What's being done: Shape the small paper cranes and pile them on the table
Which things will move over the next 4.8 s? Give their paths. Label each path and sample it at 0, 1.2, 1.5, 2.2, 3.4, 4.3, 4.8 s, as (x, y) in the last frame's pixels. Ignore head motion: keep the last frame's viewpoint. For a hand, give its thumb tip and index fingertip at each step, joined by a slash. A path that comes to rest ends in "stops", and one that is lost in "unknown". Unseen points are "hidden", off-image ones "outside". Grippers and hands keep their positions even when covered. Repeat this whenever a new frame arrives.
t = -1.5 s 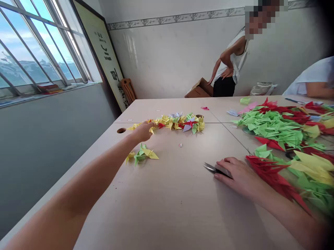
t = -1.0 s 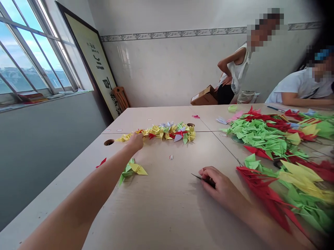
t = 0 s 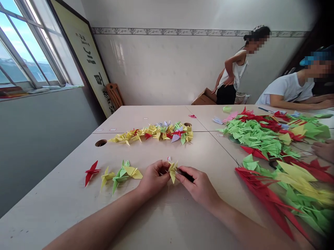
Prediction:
black thread snips: (185, 174) (187, 177) (187, 177) (188, 177) (190, 174) (193, 176) (191, 176)
small yellow paper crane: (173, 171) (170, 166) (171, 166) (173, 169) (125, 165) stops
left hand: (174, 175)/(174, 171) (171, 167)/(168, 167) (171, 168)/(170, 167) (174, 170)/(168, 169) (136, 139)/(142, 136) (175, 162)/(172, 164) (180, 166)/(178, 166)
right hand: (178, 175)/(174, 170) (179, 175)/(174, 172) (180, 176)/(173, 169) (181, 176)/(175, 172) (183, 173)/(179, 171) stops

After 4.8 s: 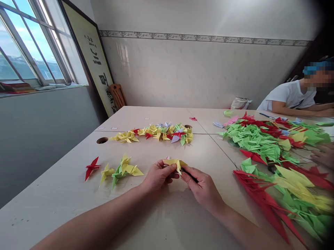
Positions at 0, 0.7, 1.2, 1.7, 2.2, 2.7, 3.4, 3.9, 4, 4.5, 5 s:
small yellow paper crane: (177, 165) (174, 164) (178, 171) (175, 175) (176, 176) (172, 174) (129, 173) stops
small yellow paper crane: hidden hidden hidden hidden hidden hidden hidden (145, 131) (166, 142) (174, 161) (175, 163)
left hand: (178, 164)/(176, 164) (172, 165)/(170, 165) (172, 171)/(176, 175) (172, 171)/(179, 170) (171, 174)/(181, 169) (167, 171)/(179, 168) (130, 137)/(130, 137) (143, 133)/(142, 134) (161, 143)/(159, 146) (172, 160)/(168, 162) (175, 162)/(170, 164)
right hand: (182, 173)/(177, 169) (187, 171)/(183, 165) (187, 174)/(180, 171) (187, 168)/(184, 165) (186, 170)/(183, 166) (185, 172)/(182, 168) (185, 172)/(180, 169) (184, 172)/(179, 170) (184, 171)/(180, 170) (182, 171)/(178, 176) (183, 172)/(180, 179)

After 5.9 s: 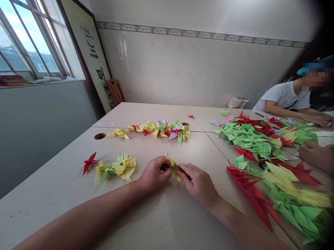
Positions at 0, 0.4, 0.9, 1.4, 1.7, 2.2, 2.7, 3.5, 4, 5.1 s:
black thread snips: (182, 172) (183, 170) (186, 167) (184, 168) (188, 166) (183, 171) (180, 170) (188, 167) (187, 171) (187, 170)
small yellow paper crane: (174, 169) (167, 166) (141, 157) stops
small yellow paper crane: hidden hidden hidden hidden (171, 158) (170, 168) (171, 170) (170, 164) (166, 156) (172, 161)
left hand: (171, 168)/(172, 170) (166, 165)/(169, 166) (130, 143)/(130, 145) unknown
right hand: (180, 171)/(175, 169) (180, 169)/(176, 165) (179, 167)/(176, 163) (178, 167)/(175, 165) (182, 164)/(179, 161) (180, 170)/(174, 168) (178, 171)/(172, 168) (182, 165)/(177, 163) (180, 169)/(175, 168) (179, 169)/(176, 170)

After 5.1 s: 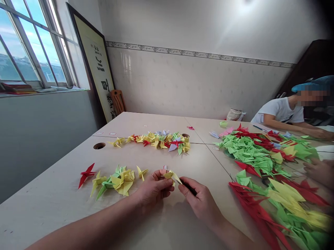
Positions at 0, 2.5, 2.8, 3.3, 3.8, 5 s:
black thread snips: (189, 187) (186, 185) (187, 178) (186, 188) (187, 189) (184, 189)
small yellow paper crane: (173, 176) (145, 169) stops
small yellow paper crane: (118, 143) (112, 136) (172, 170) (172, 184) (170, 179) (168, 175)
left hand: (175, 181)/(170, 175) (117, 133)/(115, 131) (172, 170)/(172, 168) (172, 186)/(175, 187) (173, 183)/(173, 184) (173, 182)/(168, 178)
right hand: (180, 185)/(177, 186) (176, 184)/(176, 191) (186, 177)/(177, 178) (181, 188)/(177, 182) (180, 187)/(177, 182) (177, 188)/(174, 187)

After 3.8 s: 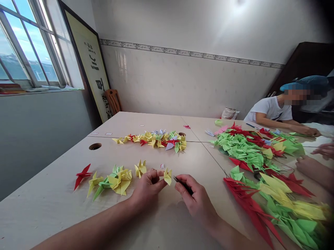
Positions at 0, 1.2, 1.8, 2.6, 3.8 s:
black thread snips: (184, 185) (181, 186) (185, 179) stops
small yellow paper crane: (168, 176) (165, 173) (166, 177) (171, 181) (139, 167)
left hand: (170, 180)/(170, 181) (170, 179)/(165, 175) (170, 181)/(165, 177) (167, 183)/(169, 178) unknown

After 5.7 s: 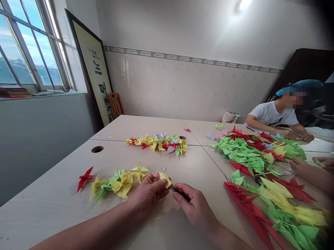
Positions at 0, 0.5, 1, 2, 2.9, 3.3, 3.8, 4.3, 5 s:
black thread snips: (181, 193) (181, 191) (181, 193) (185, 188) (185, 191) (186, 189) (184, 188) (182, 191) (181, 190)
small yellow paper crane: (166, 180) (149, 162) hidden hidden hidden hidden hidden hidden hidden
small yellow paper crane: hidden hidden hidden (170, 174) (171, 180) (172, 183) (142, 183) (142, 183) hidden
small yellow paper crane: hidden hidden hidden (130, 143) (130, 143) (130, 143) (130, 143) (134, 139) (138, 135)
left hand: (166, 179)/(159, 178) (152, 163)/(153, 162) (149, 148)/(150, 148) (171, 175)/(166, 165) (166, 186)/(172, 187) (167, 187)/(174, 192) (143, 158)/(149, 159) (129, 146)/(133, 146) (136, 132)/(134, 130)
right hand: (174, 193)/(170, 191) (174, 190)/(171, 188) (173, 192)/(170, 190) (179, 186)/(173, 179) (179, 190)/(174, 186) (178, 187)/(174, 187) (178, 187)/(175, 185) (175, 189)/(173, 188) (174, 190)/(171, 188)

